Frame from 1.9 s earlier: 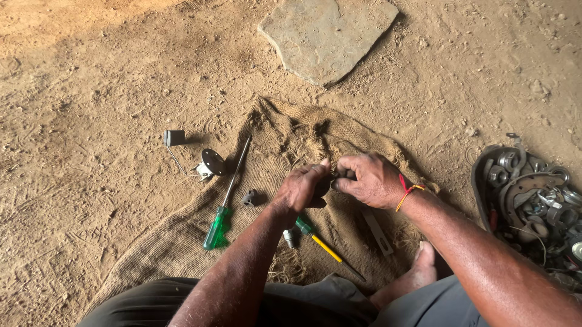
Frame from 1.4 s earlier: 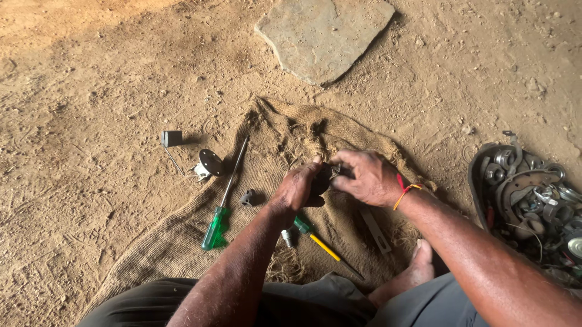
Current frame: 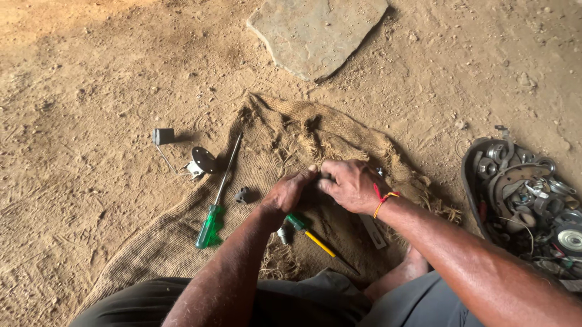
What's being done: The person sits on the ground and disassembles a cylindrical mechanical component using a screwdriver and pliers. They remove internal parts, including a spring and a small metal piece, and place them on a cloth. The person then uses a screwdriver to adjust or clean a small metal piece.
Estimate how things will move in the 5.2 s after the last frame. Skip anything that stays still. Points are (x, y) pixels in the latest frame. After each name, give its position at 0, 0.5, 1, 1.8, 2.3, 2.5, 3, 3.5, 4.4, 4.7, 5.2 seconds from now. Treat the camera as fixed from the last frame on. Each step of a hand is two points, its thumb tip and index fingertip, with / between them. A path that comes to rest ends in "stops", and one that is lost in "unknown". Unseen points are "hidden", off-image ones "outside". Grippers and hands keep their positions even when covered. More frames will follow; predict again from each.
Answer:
black cylindrical solenoid with wire: (312, 189) (310, 185) (308, 186) (304, 189) (315, 173) (302, 163) (313, 164) (307, 169) (300, 176) (302, 177) (301, 171)
brass valve body with stem: hidden (315, 168) (314, 172) (323, 170) (328, 168) (322, 167) (339, 170) (336, 163) (320, 183) (325, 185) (329, 173)
left hand: (308, 169)/(314, 181) (299, 158)/(301, 169) (296, 159)/(310, 177) (303, 160)/(305, 183) (306, 147)/(325, 168) (280, 143)/(309, 157) (295, 138)/(321, 167) (295, 157)/(310, 169) (294, 163)/(295, 171) (297, 164)/(296, 171) (288, 160)/(292, 162)
right hand: (321, 186)/(329, 183) (320, 182)/(328, 179) (319, 184)/(331, 180) (321, 196)/(326, 188) (327, 167)/(335, 147) (322, 161)/(329, 148) (351, 162)/(345, 165) (343, 169)/(335, 159) (324, 185)/(320, 179) (330, 179)/(324, 187) (343, 165)/(332, 173)

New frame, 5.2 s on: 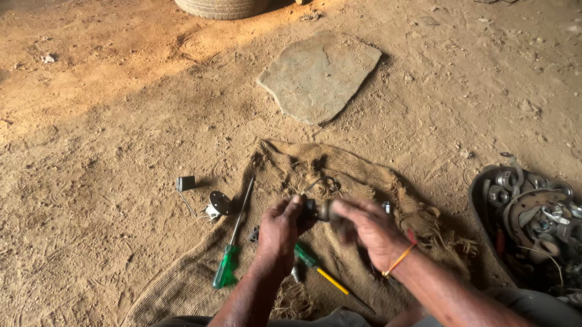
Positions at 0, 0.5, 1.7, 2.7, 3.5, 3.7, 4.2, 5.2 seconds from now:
right hand: (341, 202)/(335, 209) (347, 200)/(340, 196) (341, 200)/(337, 198) (335, 205)/(331, 204) (331, 204)/(329, 203) (334, 198)/(333, 195) (326, 206)/(326, 197) (329, 199)/(330, 198)

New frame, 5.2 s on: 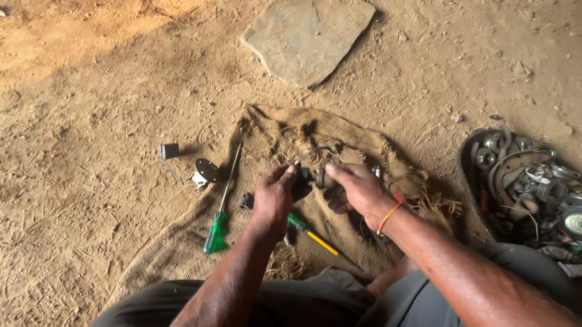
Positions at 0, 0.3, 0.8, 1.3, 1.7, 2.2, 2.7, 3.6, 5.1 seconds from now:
black cylindrical solenoid with wire: (301, 175) (300, 174) (253, 158) (246, 171) (250, 177) (264, 176) (270, 181) (248, 144) (251, 146)
brass valve body with stem: (325, 177) (323, 177) (385, 137) (356, 166) (304, 184) (307, 161) (303, 171) (268, 153) (267, 157)
small dark spark plug: hidden hidden (373, 176) (373, 176) (373, 176) hidden hidden hidden (362, 162)
left hand: (291, 167)/(297, 163) (290, 163)/(297, 161) (250, 163)/(247, 152) (257, 177)/(255, 175) (261, 179)/(259, 177) (254, 163)/(262, 156) (260, 158)/(272, 162) (249, 149)/(242, 152) (330, 199)/(328, 200)
right hand: (327, 166)/(328, 165) (326, 168)/(325, 171) (387, 138)/(388, 137) (356, 166)/(358, 164) (303, 189)/(302, 175) (310, 163)/(309, 153) (307, 178)/(300, 166) (288, 159)/(285, 148) (354, 156)/(368, 153)

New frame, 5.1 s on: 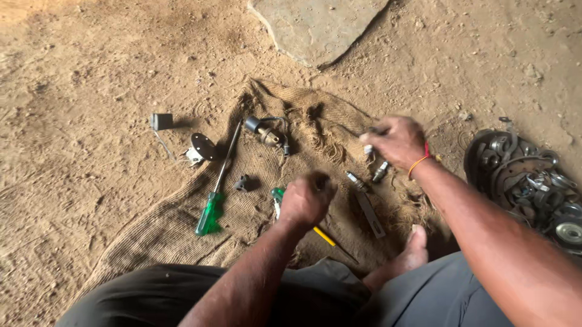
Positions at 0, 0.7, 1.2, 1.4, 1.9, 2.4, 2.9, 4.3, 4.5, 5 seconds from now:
green-handled screwdriver with yellow shaft: (319, 233) (324, 233) (349, 158) (346, 166) (434, 120) (436, 106) (415, 112) (407, 108) (408, 107) (401, 113)
small dark spark plug: (369, 149) (327, 153) (296, 155) (299, 148) (323, 142) (331, 147) (322, 147) (321, 147) stops
left hand: (334, 185)/(329, 186) (276, 139)/(272, 134) (306, 158)/(305, 151) (305, 152)/(307, 147) (327, 149)/(330, 130) (333, 155)/(335, 139) (329, 153)/(336, 145) (326, 156)/(328, 141) (323, 155)/(321, 141) (323, 157)/(322, 143)
right hand: (360, 142)/(374, 140) (312, 230)/(324, 218) (342, 165)/(347, 161) (331, 188)/(330, 187) (353, 138)/(356, 132) (343, 135)/(347, 133) (338, 136)/(344, 133) (338, 138)/(343, 135) (335, 141)/(340, 137) (331, 144)/(336, 140)

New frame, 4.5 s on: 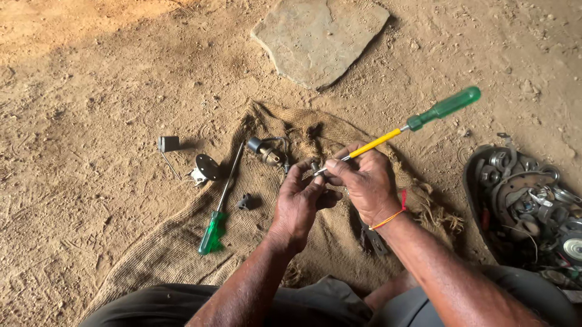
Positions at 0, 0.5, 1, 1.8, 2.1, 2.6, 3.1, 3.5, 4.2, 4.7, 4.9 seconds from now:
green-handled screwdriver with yellow shaft: (396, 133) (390, 138) (386, 146) (394, 141) (401, 139) (391, 138) (401, 140) (401, 140) (405, 140) (402, 142) (400, 140)
left hand: (318, 177)/(317, 164) (319, 180)/(318, 166) (309, 173)/(308, 156) (308, 178)/(309, 158) (313, 182)/(309, 166) (312, 182)/(312, 164) (316, 180)/(322, 164) (316, 179)/(321, 166) (306, 173)/(311, 160) (315, 179)/(323, 172) (315, 180)/(324, 173)

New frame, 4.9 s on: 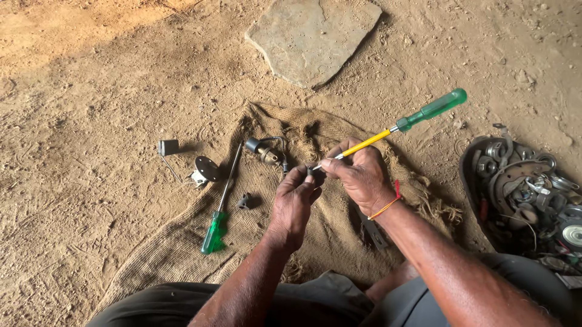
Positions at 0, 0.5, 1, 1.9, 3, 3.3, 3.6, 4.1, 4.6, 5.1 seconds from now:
green-handled screwdriver with yellow shaft: (386, 133) (385, 157) (386, 146) (385, 125) (381, 120) (317, 169) (278, 186) stops
small dark spark plug: (310, 172) (312, 171) (312, 171) (314, 187) (300, 177) (295, 164) (297, 177) (304, 191) (314, 192) (311, 193)
flat metal hacksaw blade piece: hidden hidden hidden (373, 228) (373, 228) (369, 224) (366, 222) (359, 197) (329, 192) (325, 192)
left hand: (310, 177)/(318, 170) (311, 175)/(318, 169) (311, 176)/(322, 171) (318, 187)/(320, 176) (292, 177)/(304, 169) (293, 172)/(300, 164) (302, 181)/(303, 177) (310, 200)/(319, 194) (317, 201)/(314, 192) (315, 199)/(311, 190)
right hand: (324, 163)/(330, 159) (317, 166)/(322, 166) (321, 161)/(329, 161) (324, 165)/(331, 163) (327, 166)/(332, 166) (327, 200)/(329, 199) (360, 207)/(369, 197) (352, 190)/(348, 181) (324, 188)/(322, 184) (318, 188)/(319, 184)

